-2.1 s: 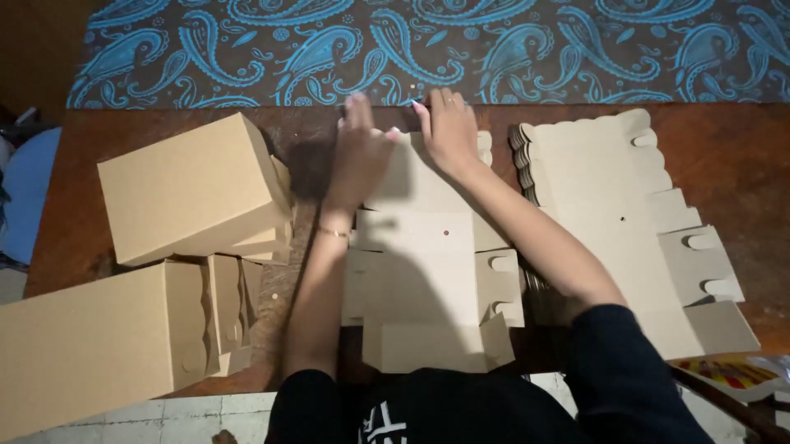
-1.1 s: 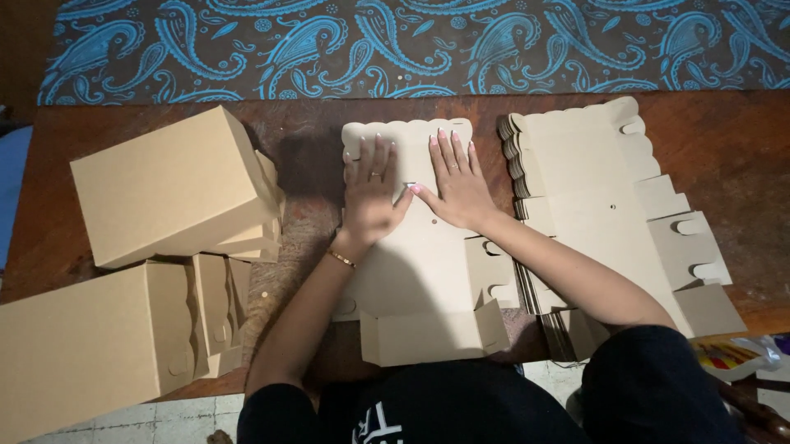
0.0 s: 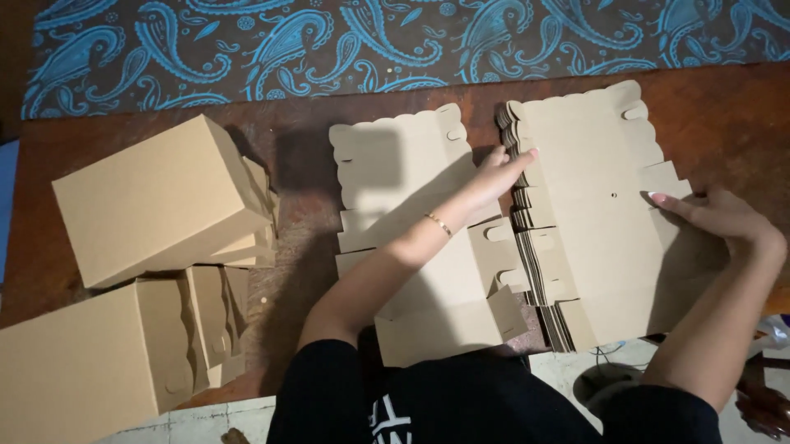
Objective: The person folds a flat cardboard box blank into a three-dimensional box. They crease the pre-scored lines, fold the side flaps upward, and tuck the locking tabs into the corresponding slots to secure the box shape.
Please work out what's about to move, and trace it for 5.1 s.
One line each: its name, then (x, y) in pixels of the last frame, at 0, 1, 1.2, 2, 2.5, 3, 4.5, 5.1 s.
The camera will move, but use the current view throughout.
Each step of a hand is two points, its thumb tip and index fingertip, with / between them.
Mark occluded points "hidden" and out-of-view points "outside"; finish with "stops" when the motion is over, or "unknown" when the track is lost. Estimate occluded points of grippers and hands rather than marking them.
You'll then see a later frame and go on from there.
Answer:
stack of flat cardboard blanks: (607, 213) (727, 148) (751, 135) (617, 171) (612, 159) (655, 175) (624, 210) (617, 214)
left hand: (535, 150)/(497, 146) (463, 123)/(452, 91) (447, 125)/(441, 96) (596, 152)/(580, 156) (573, 171)/(555, 123) (589, 182)/(566, 145) (570, 247)/(579, 177) (483, 235)/(479, 164)

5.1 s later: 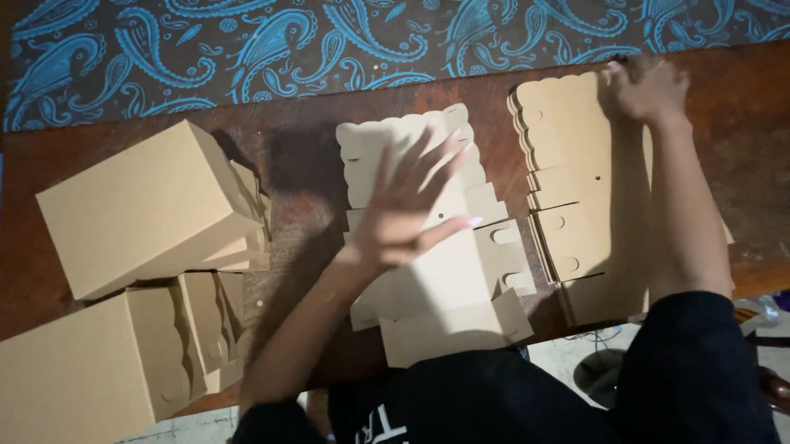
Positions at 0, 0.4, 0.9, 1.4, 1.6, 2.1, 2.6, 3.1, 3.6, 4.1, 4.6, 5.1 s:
scalloped cardboard box blank: (430, 239) (430, 239) (430, 239) (430, 239) (430, 239) (430, 239) (430, 239) (423, 221) stops
left hand: (473, 222)/(466, 152) (373, 293)/(375, 247) (323, 291)/(328, 262) (364, 300)/(337, 258) (376, 314)/(340, 260) (381, 320)/(335, 262) (368, 284)/(326, 245) (361, 234)/(336, 207) (417, 220)/(401, 173) (412, 210)/(390, 161) (424, 211)/(404, 159) (421, 211)/(405, 158)
right hand: (607, 63)/(624, 57) (594, 53)/(599, 63) (591, 47)/(598, 56) (560, 128)/(575, 86) (540, 205)/(546, 159) (550, 95)/(562, 55) (496, 154)/(516, 161) (471, 186)/(474, 170) (433, 183)/(440, 129) (437, 159)/(439, 122) (395, 102)/(409, 89) (413, 155)/(406, 125)

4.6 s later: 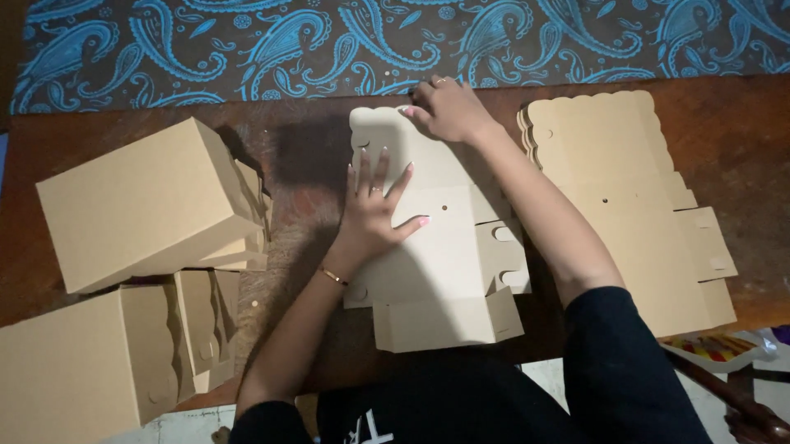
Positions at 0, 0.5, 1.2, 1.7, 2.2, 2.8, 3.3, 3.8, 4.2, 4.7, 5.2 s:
left hand: (428, 220)/(411, 167) (425, 220)/(411, 166) (436, 199)/(404, 135) (434, 202)/(405, 136) (434, 202)/(405, 138) (433, 202)/(401, 138) (433, 204)/(403, 139) (434, 199)/(402, 136) (436, 199)/(403, 135) (434, 195)/(404, 136) (436, 314)/(418, 241)
right hand: (406, 108)/(421, 95) (420, 163)/(415, 132) (417, 172)/(418, 133) (434, 165)/(467, 116) (418, 168)/(443, 128) (435, 174)/(459, 134) (392, 174)/(417, 130) (454, 138)/(496, 85) (435, 184)/(458, 131) (427, 226)/(439, 164) (434, 221)/(439, 169)

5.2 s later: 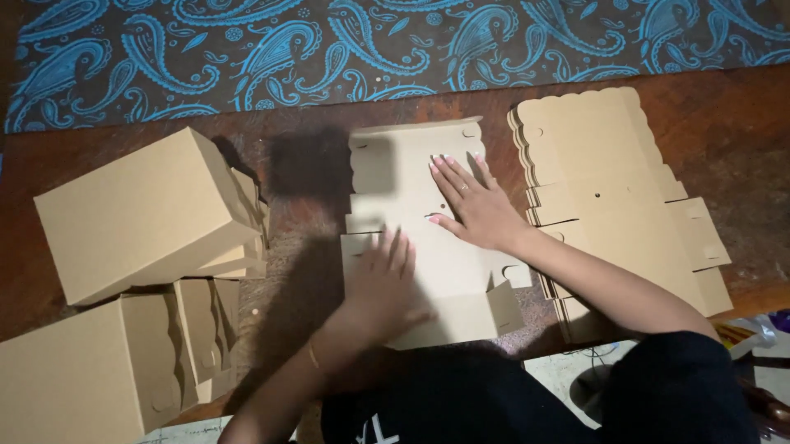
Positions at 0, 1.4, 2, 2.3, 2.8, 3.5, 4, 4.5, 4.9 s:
scalloped cardboard box blank: (430, 227) (428, 208) (429, 201) (429, 202) (437, 205) (435, 212) (429, 217) stops
left hand: (436, 314)/(416, 242) (417, 307)/(422, 288) (426, 271)/(434, 240) (432, 279)/(433, 238) (406, 283)/(405, 232) (376, 240)/(354, 265) (387, 244)/(363, 206) (414, 270)/(424, 236) (393, 275)/(352, 201)
right hand: (431, 222)/(433, 171) (476, 307)/(472, 285) (464, 304)/(448, 256) (463, 322)/(449, 257) (486, 280)/(489, 267) (493, 240)/(485, 203) (468, 301)/(453, 239) (468, 307)/(452, 240) (487, 260)/(506, 170)

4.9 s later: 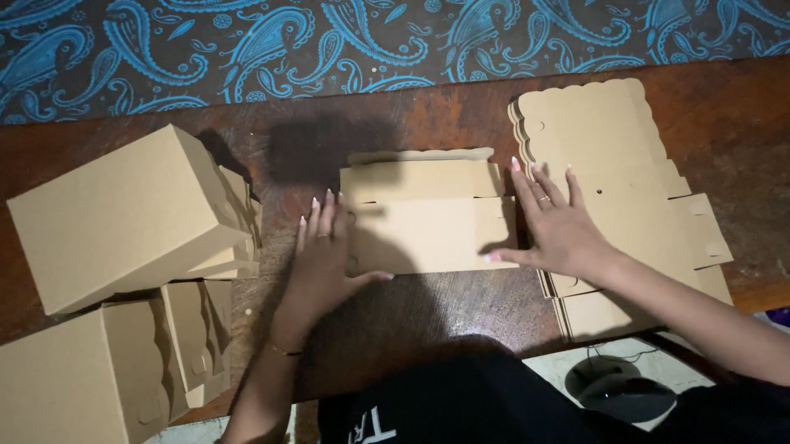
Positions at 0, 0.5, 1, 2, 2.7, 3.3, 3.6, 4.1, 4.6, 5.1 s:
scalloped cardboard box blank: (426, 213) (425, 196) (435, 231) (434, 234) (433, 235) (432, 238) (431, 229) (432, 217) stops
left hand: (390, 276)/(347, 199) (360, 254)/(349, 225) (357, 322)/(346, 276) (418, 266)/(401, 233) (423, 188)/(379, 149) (444, 205)/(407, 161) (394, 169)/(344, 126) (376, 143)/(352, 114) (416, 169)/(384, 132) (414, 125)/(406, 95)
right hand: (486, 262)/(507, 168) (555, 166)/(602, 113) (559, 167)/(578, 133) (484, 252)/(477, 209) (457, 178)/(463, 132) (442, 191)/(440, 143) (507, 148)/(507, 114) (509, 117)/(479, 104) (464, 140)/(461, 115) (447, 137)/(472, 106)

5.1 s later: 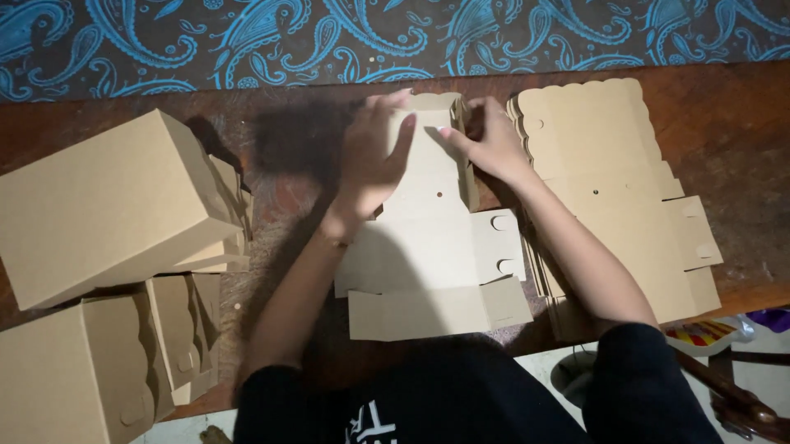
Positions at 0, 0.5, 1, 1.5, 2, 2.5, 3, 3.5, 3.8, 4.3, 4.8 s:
scalloped cardboard box blank: (426, 216) (427, 230) (423, 232) (422, 231) (418, 219) (419, 218) (420, 222) (416, 220) (415, 218) (416, 221) (427, 219)
left hand: (414, 119)/(406, 88) (408, 116)/(422, 93) (396, 77)/(404, 108) (416, 84)/(408, 105) (441, 114)/(438, 95) (446, 117)/(446, 97) (444, 120)/(443, 94) (445, 123)/(446, 95) (444, 126)/(448, 96) (431, 119)/(447, 101) (395, 91)/(370, 67)
right hand: (446, 132)/(471, 102) (435, 134)/(427, 101) (435, 141)/(430, 119) (434, 132)/(433, 120) (459, 102)/(464, 109) (455, 103)/(461, 108) (450, 109)/(457, 112) (454, 105)/(455, 112) (447, 109)/(451, 114) (439, 118)/(452, 116) (472, 116)/(470, 114)

